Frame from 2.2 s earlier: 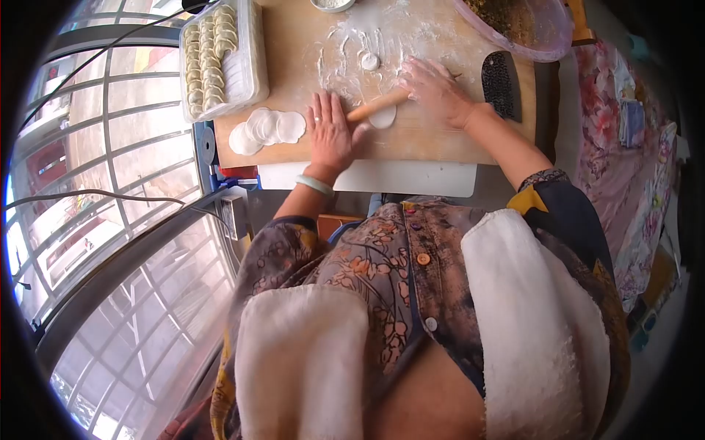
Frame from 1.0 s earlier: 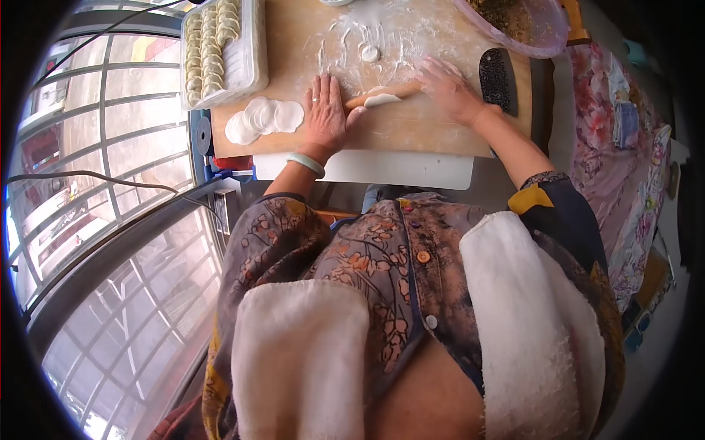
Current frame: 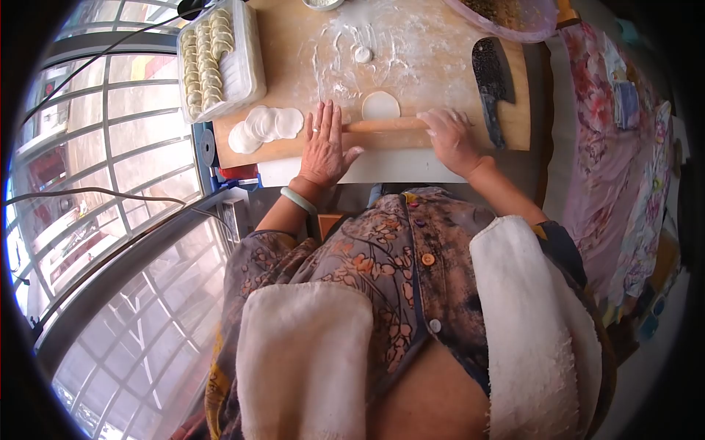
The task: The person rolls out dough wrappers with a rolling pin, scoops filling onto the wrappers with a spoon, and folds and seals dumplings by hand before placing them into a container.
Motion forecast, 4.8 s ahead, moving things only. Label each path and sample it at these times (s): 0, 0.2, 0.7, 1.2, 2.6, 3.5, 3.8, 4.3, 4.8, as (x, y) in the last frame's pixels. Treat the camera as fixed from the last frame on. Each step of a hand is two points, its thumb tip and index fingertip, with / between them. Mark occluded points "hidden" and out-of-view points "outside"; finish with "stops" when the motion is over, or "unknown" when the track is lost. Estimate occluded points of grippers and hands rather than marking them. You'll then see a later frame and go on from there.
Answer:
wooden rolling pin: (386, 125) (387, 107) (385, 118) (394, 105) (410, 92) (436, 80) (397, 84) (374, 91) (378, 103)
round dough wrapper: (381, 107) (381, 107) (381, 107) (381, 107) (277, 122) (286, 123) stops
round dough wrapper: (363, 54) (363, 54) (363, 54) (363, 54) (363, 54) (362, 65) (368, 99) stops
left hand: (364, 149)/(335, 107) (366, 115)/(337, 78) (367, 132)/(346, 90) (379, 107)/(359, 66) (304, 120)/(295, 120) (388, 90)/(377, 62) (375, 124)/(367, 95) (360, 110)/(324, 81) (373, 139)/(336, 102)
right hand: (433, 129)/(423, 116) (428, 114)/(421, 101) (428, 128)/(421, 113) (433, 120)/(428, 103) (454, 133)/(453, 116) (468, 130)/(470, 115) (445, 110)/(442, 95) (414, 86)/(401, 72) (416, 90)/(402, 74)

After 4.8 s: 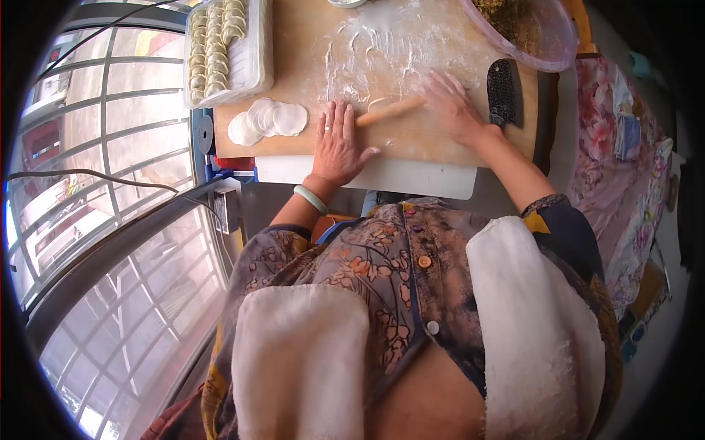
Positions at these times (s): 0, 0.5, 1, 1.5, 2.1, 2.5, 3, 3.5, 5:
wooden rolling pin: (389, 111) (380, 91) (391, 109) (387, 109) (388, 100) (400, 119) (402, 110) (390, 108) (435, 53)
left hand: (379, 147)/(346, 105) (366, 115)/(330, 80) (369, 140)/(339, 98) (368, 140)/(340, 98) (363, 124)/(335, 85) (394, 135)/(380, 93) (397, 130)/(378, 92) (375, 129)/(341, 96) (376, 115)/(373, 110)
right hand: (429, 103)/(417, 85) (422, 86)/(409, 70) (440, 106)/(430, 90) (426, 108)/(417, 92) (438, 100)/(428, 85) (442, 122)/(432, 110) (441, 107)/(428, 93) (436, 103)/(422, 90) (456, 104)/(459, 96)

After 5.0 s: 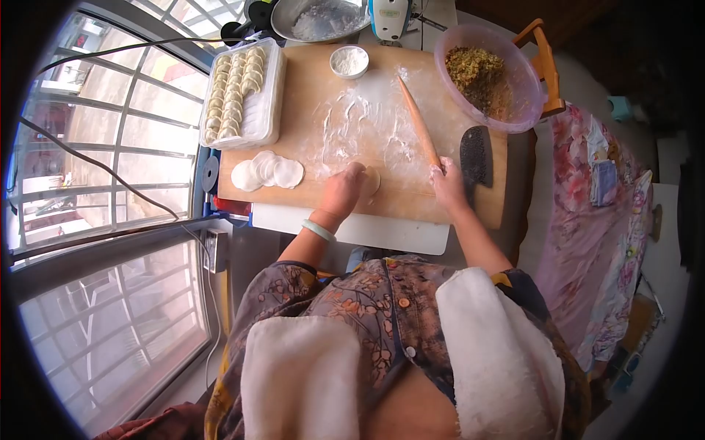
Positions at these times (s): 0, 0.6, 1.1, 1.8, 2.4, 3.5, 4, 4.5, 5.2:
wooden rolling pin: (419, 123) (442, 102) stops
round dough wrapper: (369, 180) (340, 182) (400, 194) (476, 199) (487, 206) (483, 206) (477, 209) (472, 216) (456, 213)
left hand: (363, 176)/(360, 171) (325, 180)/(327, 178) (397, 186)/(399, 180) (400, 159)/(400, 119) (395, 158)/(396, 118) (442, 183)/(444, 142) (379, 229)/(397, 194) (375, 150)/(382, 121) (370, 125)/(368, 97)
right hand: (433, 168)/(436, 161) (442, 152)/(447, 131) (411, 188)/(397, 178) (489, 199)/(482, 185) (500, 205)/(491, 191) (495, 204)/(485, 190) (491, 206)/(480, 192) (486, 214)/(475, 199) (470, 210)/(459, 195)

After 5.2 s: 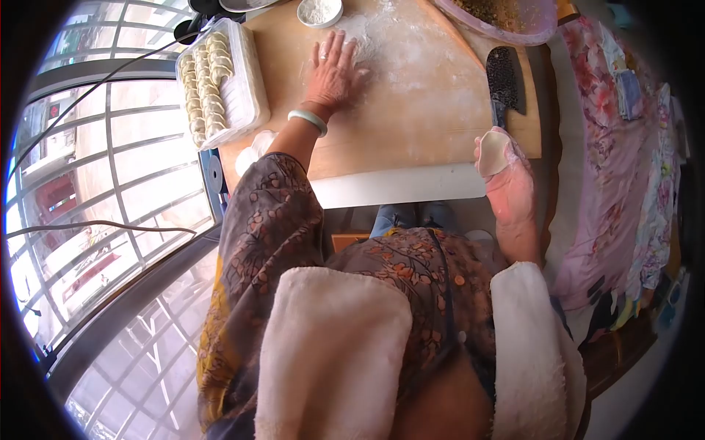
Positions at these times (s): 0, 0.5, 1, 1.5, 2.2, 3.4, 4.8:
round dough wrapper: (495, 152) (484, 147) (502, 143) (545, 157) (568, 155) (394, 164) (356, 158)
pink plastic bowl of filling: (496, 11) (496, 11) (496, 11) outside (472, 50) (431, 110) (431, 110)
left hand: (365, 69)/(353, 40) (367, 90)/(325, 78) (409, 41)/(384, 16) outside/(452, 0) (415, 91)/(414, 75) (347, 123)/(413, 115) (348, 143)/(360, 137)
right hand: (510, 146)/(493, 130) (501, 140)/(485, 125) (519, 137)/(504, 123) (561, 154)/(548, 137) (583, 153)/(569, 133) (405, 151)/(389, 142) (457, 142)/(466, 140)

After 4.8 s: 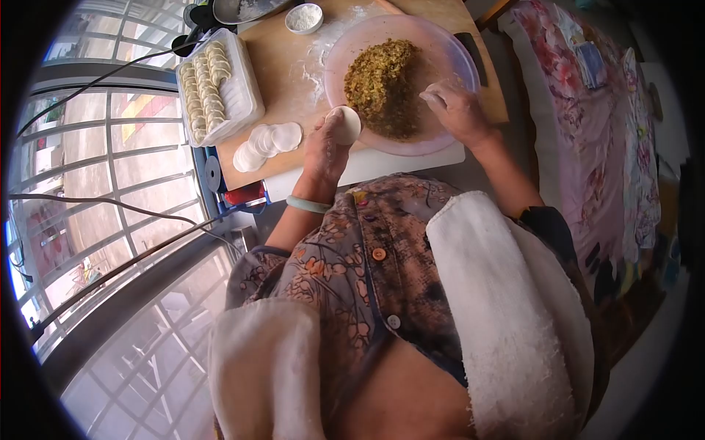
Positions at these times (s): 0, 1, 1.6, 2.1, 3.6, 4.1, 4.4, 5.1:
round dough wrapper: (345, 125) (346, 126) (385, 100) (395, 84) (384, 93) (383, 96) (386, 102) (384, 105)
metal spoon: (422, 96) (434, 105) (446, 88) (421, 107) (435, 89) (435, 93) (435, 97) (434, 101)
left hand: (337, 112)/(346, 109) (336, 116)/(343, 111) (363, 77)/(382, 74) (359, 62)/(401, 65) (337, 69)/(390, 74) (335, 75)/(388, 78) (336, 78)/(390, 82) (335, 84)/(385, 85)
right hand: (425, 97)/(432, 95) (444, 96)/(438, 97) (475, 86)/(464, 81) (440, 140)/(431, 126) (468, 85)/(452, 84) (467, 91)/(452, 89) (466, 91)/(453, 90) (469, 98)/(458, 96)

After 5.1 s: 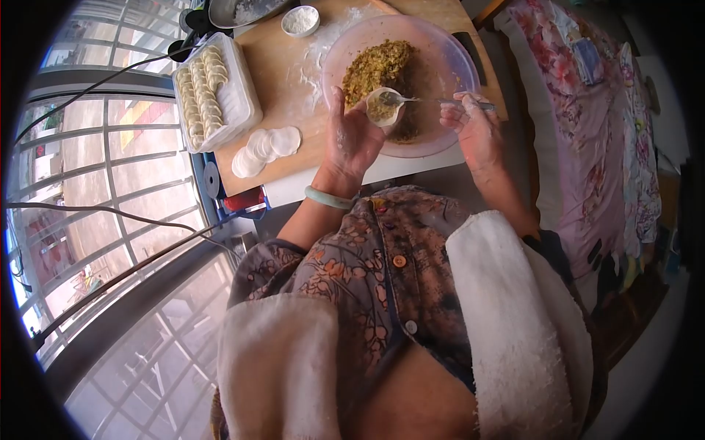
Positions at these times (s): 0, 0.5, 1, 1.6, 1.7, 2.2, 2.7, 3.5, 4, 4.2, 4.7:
round dough wrapper: (383, 107) (369, 109) (366, 107) (386, 102) (384, 100) (379, 101) (382, 103) (367, 98) (362, 88) (356, 86) (361, 94)
metal spoon: (434, 101) (446, 108) (454, 117) (417, 133) (413, 134) (439, 110) (439, 116) (439, 99) (397, 121) (398, 121) hidden
left hand: (333, 86)/(384, 86) (326, 91)/(371, 88) (325, 90)/(365, 87) (345, 80)/(386, 79) (343, 79)/(384, 78) (334, 81)/(376, 79) (333, 85)/(385, 84) (321, 82)/(369, 76) (316, 73)/(365, 71) stops
right hand: (470, 98)/(458, 96) (453, 110)/(449, 109) (475, 106)/(468, 108) (441, 165)/(430, 155) (437, 170)/(425, 161) (476, 120)/(463, 112) (472, 111)/(459, 107) (474, 102)/(463, 98) (427, 160)/(413, 150) (435, 162)/(420, 150) (421, 154)/(416, 133)

